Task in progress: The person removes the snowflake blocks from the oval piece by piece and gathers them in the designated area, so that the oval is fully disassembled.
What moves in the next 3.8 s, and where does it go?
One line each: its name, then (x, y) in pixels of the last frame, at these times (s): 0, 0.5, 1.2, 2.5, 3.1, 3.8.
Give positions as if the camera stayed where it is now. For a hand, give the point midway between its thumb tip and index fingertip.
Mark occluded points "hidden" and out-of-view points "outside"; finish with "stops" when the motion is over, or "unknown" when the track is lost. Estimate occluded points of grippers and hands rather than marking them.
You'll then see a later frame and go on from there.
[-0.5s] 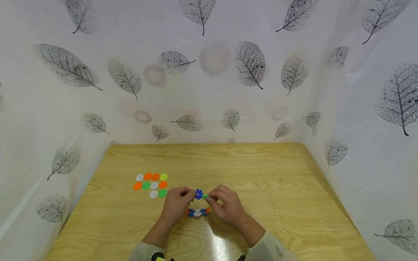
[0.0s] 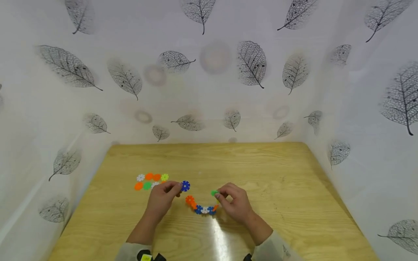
dark blue snowflake block: (185, 186) (167, 192) (147, 196) hidden (146, 195) (146, 195)
left hand: (181, 186) (163, 190) (142, 194) (166, 193) (194, 196) (207, 198)

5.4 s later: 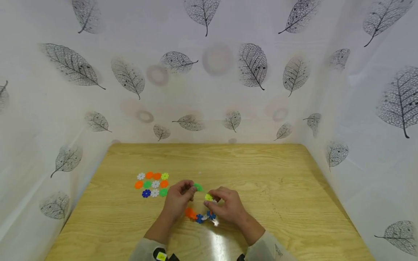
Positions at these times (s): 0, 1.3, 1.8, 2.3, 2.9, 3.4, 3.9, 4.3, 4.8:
green snowflake block: (198, 187) (147, 188) (139, 193) stops
left hand: (194, 188) (141, 188) (134, 191) (131, 192) (146, 191) (172, 194) (193, 198) (202, 203) (201, 205)

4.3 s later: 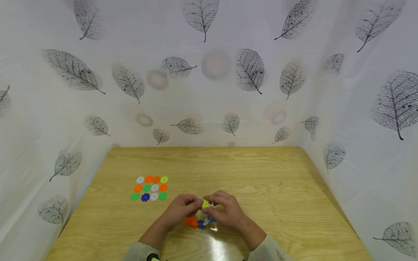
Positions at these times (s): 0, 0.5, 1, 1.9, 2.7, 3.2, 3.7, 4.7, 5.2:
yellow snowflake block: (205, 204) (205, 205) (201, 202) (187, 195) (175, 203) (162, 205) (155, 206) stops
left hand: (201, 206) (200, 208) (197, 204) (184, 197) (172, 202) (159, 204) (150, 205) (150, 204) (163, 201)
right hand: (203, 206) (203, 208) (207, 208) (214, 205) stops

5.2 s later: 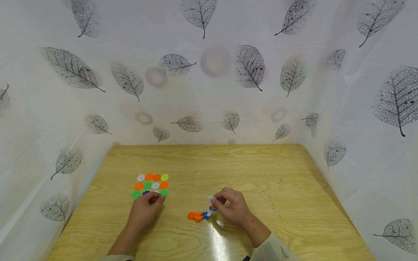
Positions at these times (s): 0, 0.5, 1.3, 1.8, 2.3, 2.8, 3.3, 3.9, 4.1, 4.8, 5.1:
curved chain of snowflake blocks: (205, 215) (205, 214) (202, 212) (203, 213) (207, 212) (211, 212) (216, 204) stops
white snowflake block: (211, 199) (210, 199) (207, 199) (203, 197) (203, 195) (191, 188) (176, 189) (149, 199) (147, 202) stops
orange snowflake block: (213, 205) (212, 204) (208, 205) (206, 202) (207, 200) (210, 197) (215, 190) stops
blue snowflake block: (213, 209) (212, 207) (210, 207) (210, 204) (213, 202) (216, 200) (221, 194) stops
left hand: (163, 198) (188, 198) (205, 201) (201, 199) (200, 198) (190, 190) (172, 191) (146, 200) (143, 202) stops
right hand: (212, 203) (212, 201) (209, 202) (205, 202) (205, 202) (208, 201) (213, 193) stops

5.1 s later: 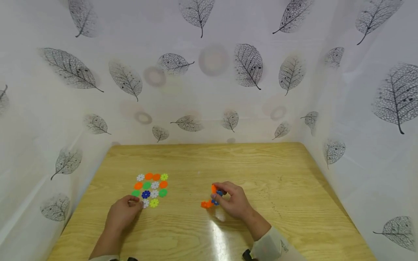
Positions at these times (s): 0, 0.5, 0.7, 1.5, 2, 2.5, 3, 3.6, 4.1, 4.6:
orange snowflake block: (214, 188) (214, 187) (213, 186) (209, 190) (208, 192) (206, 191) (204, 192) (184, 190) (166, 195) (141, 198)
blue snowflake block: (219, 193) (220, 191) (219, 190) (216, 193) (214, 194) (212, 193) (211, 193) (214, 190) stops
left hand: (140, 202) (163, 194) (175, 193) (205, 193) (204, 194) (203, 193) (199, 192) (182, 191) (163, 194) (137, 198)

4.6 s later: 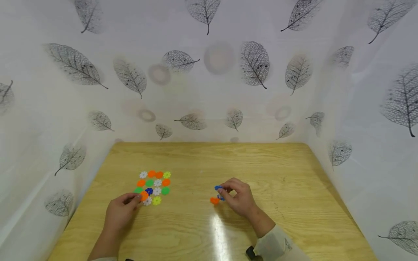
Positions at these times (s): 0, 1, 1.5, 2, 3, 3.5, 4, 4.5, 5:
curved chain of snowflake blocks: (218, 198) (218, 198) (219, 198) (218, 198) (212, 199) (208, 201) (211, 201) (211, 201) (216, 200)
blue snowflake block: (218, 188) (217, 188) (219, 188) (217, 188) (211, 190) (206, 191) (205, 191) (203, 191) (178, 182)
left hand: (140, 196) (133, 199) (145, 194) (172, 191) (207, 191) (203, 192) (201, 192) (199, 192) (175, 184)
right hand: (219, 191) (218, 192) (219, 193) (218, 191) (213, 193) (210, 193) (206, 198) (205, 198) (211, 196)

